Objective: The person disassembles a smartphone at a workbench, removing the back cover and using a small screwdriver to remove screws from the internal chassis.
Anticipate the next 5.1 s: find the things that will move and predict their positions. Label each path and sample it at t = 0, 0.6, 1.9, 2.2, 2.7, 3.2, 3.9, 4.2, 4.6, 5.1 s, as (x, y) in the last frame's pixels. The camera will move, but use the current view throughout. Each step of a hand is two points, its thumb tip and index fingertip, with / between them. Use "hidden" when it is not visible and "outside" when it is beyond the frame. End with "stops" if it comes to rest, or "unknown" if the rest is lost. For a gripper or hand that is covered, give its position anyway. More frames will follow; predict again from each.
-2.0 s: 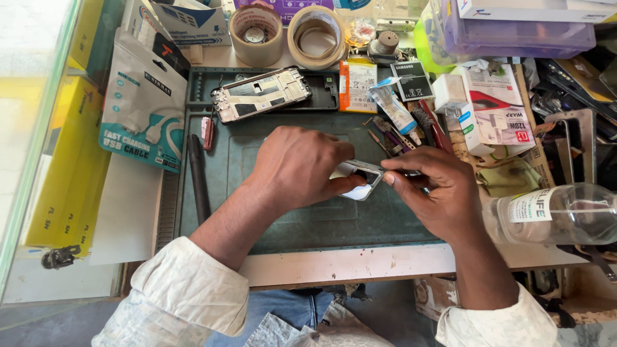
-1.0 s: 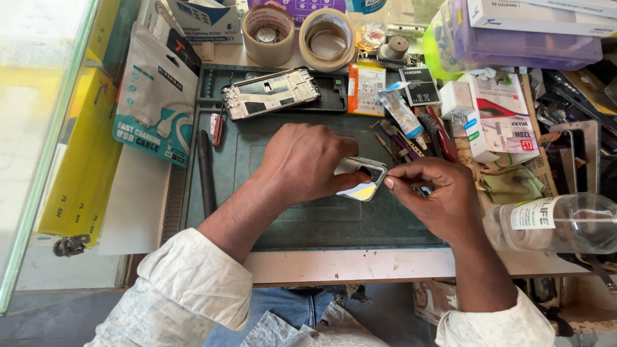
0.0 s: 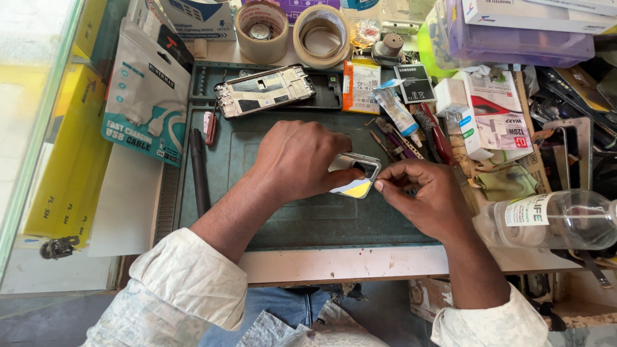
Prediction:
smartphone body: (342, 173) (342, 173) (329, 153) (330, 147) (329, 145) (336, 143) (342, 154) stops
phone back cover: (343, 177) (343, 176) (329, 153) (330, 147) (329, 145) (336, 143) (342, 156) stops
left hand: (359, 177)/(329, 160) (359, 175)/(332, 156) (361, 150)/(334, 129) (362, 142)/(333, 128) (361, 138)/(331, 127) (364, 131)/(330, 125) (372, 158)/(347, 133) (373, 167)/(354, 139) (373, 164)/(357, 129) (372, 157)/(354, 132)
right hand: (379, 185)/(380, 180) (377, 189)/(377, 185) (379, 178)/(381, 170) (389, 171)/(392, 163) (387, 171)/(389, 159) (386, 168)/(393, 144) (397, 168)/(401, 155) (398, 171)/(405, 153) (396, 167)/(401, 147) (387, 167)/(385, 161)

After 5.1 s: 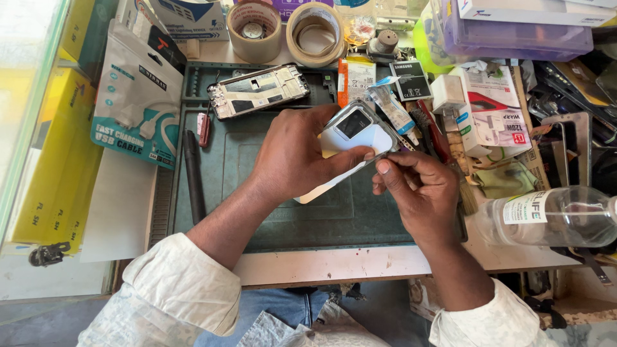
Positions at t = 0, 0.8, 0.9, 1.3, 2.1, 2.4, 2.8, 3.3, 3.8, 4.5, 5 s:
smartphone body: (335, 152) (333, 152) (332, 152) (331, 150) (332, 148) (335, 147) (336, 142) (328, 135) (313, 156) (312, 203) (311, 199)
phone back cover: (335, 152) (333, 152) (332, 152) (331, 150) (332, 148) (335, 147) (336, 142) (328, 135) (313, 156) (312, 203) (311, 199)
left hand: (368, 157)/(350, 132) (366, 154)/(344, 129) (365, 153)/(347, 127) (365, 151)/(344, 122) (363, 149)/(344, 119) (365, 148)/(345, 118) (366, 144)/(346, 114) (352, 117)/(337, 99) (344, 140)/(320, 114) (340, 221)/(344, 177) (338, 218)/(342, 170)
right hand: (384, 167)/(381, 161) (357, 182)/(357, 175) (354, 184)/(353, 177) (343, 190)/(343, 185) (334, 200)/(334, 193) (330, 202)/(331, 194) (328, 205)/(326, 195) (327, 208)/(330, 201) (392, 161)/(386, 151) (377, 161)/(379, 146) (385, 153)/(381, 132)

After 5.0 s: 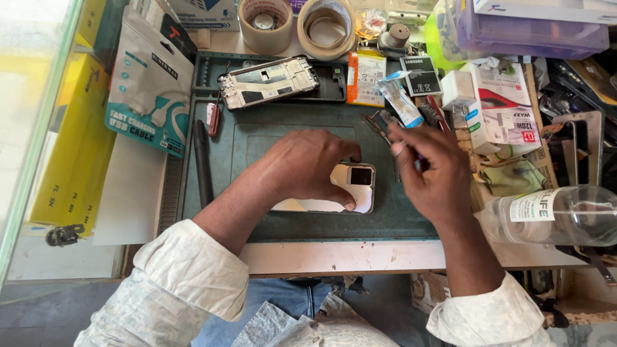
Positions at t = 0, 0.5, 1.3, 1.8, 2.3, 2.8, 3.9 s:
smartphone body: (320, 191) (323, 188) (326, 183) (327, 182) (332, 182) (332, 183) (336, 186)
thin metal pry tool: (382, 131) (382, 131) (382, 131) (382, 131) (382, 131) (406, 159) (449, 158)
left hand: (347, 210)/(351, 163) (340, 205)/(354, 166) (320, 215)/(338, 160) (319, 216)/(338, 160) (320, 216)/(338, 161) (322, 216)/(341, 159) (323, 219)/(339, 164)
right hand: (395, 146)/(393, 126) (357, 227)/(362, 154) (359, 222)/(363, 157) (357, 223)/(361, 155) (430, 139)/(441, 121) (420, 185)/(425, 180) (410, 174)/(412, 169)

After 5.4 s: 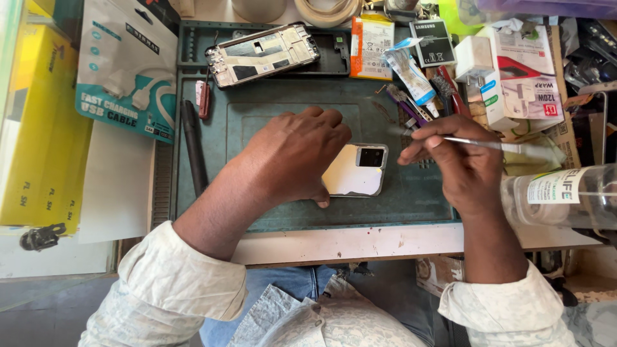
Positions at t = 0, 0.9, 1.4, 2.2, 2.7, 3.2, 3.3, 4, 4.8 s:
smartphone body: (333, 171) (325, 184) (325, 184) (325, 184) (325, 184) (325, 184) (331, 175) (339, 174) (375, 116)
phone back cover: (333, 171) (337, 159) (346, 125) (296, 104) (302, 112) (309, 113) stops
thin metal pry tool: (472, 143) (420, 165) (443, 157) (448, 160) (447, 155) (491, 132) (479, 142) (401, 137) (399, 141)
left hand: (321, 203)/(336, 144) (326, 202)/(347, 124) (323, 135)/(340, 118) (279, 100)/(283, 79) (279, 126)/(300, 86) (324, 183)/(341, 130) (322, 206)/(348, 147) (330, 208)/(344, 145) (375, 124)/(338, 53)
right hand: (428, 135)/(419, 134) (377, 190)/(389, 155) (409, 158)/(408, 136) (422, 128)/(418, 119) (426, 123)/(424, 114) (452, 125)/(445, 111) (442, 130)/(446, 137) (400, 153)/(418, 142) (381, 170)/(387, 162)

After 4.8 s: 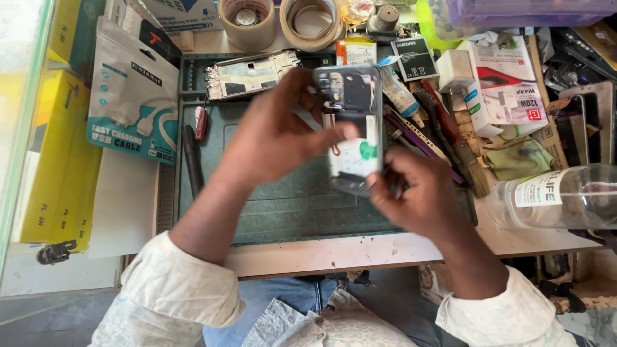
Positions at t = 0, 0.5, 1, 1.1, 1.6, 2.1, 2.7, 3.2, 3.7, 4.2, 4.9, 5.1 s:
smartphone body: (351, 130) (333, 176) (332, 188) (332, 189) (327, 193) stops
small grey screwdriver: hidden hidden hidden hidden (407, 151) (425, 129) (402, 146) (400, 149) (403, 146) stops
left hand: (350, 137)/(316, 77) (319, 166)/(298, 145) (301, 160)/(296, 161) (302, 159)/(302, 159) (306, 171)/(298, 169) (293, 148)/(280, 140) (274, 176)/(264, 159) (262, 162)/(253, 146) (265, 173)/(256, 155) stops
right hand: (365, 179)/(372, 172) (373, 175)/(358, 164) (374, 174)/(372, 161) (388, 152)/(388, 146) (406, 161)/(413, 149) (416, 140)/(444, 122) (392, 150)/(406, 117) (390, 153)/(400, 122) (391, 151)/(405, 120) (389, 152)/(406, 119) (387, 153)/(406, 120) (387, 152)/(399, 118)

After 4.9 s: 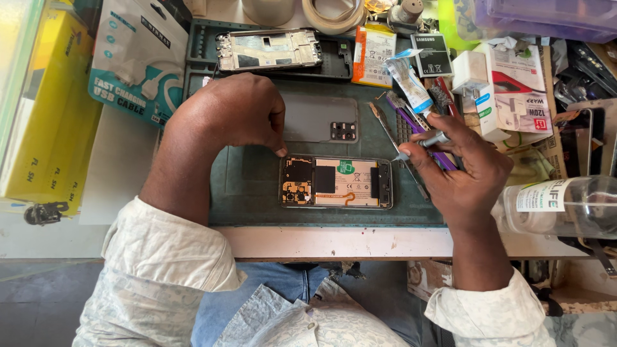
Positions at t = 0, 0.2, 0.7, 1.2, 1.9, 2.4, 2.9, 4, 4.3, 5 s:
right hand: (405, 147)/(432, 115) (405, 146)/(425, 112) (388, 155)/(429, 115) (409, 144)/(428, 109) (419, 150)/(428, 117) (412, 152)/(428, 118) (411, 142)/(421, 111) (417, 151)/(419, 113) (413, 151)/(420, 115) (409, 150)/(434, 106)

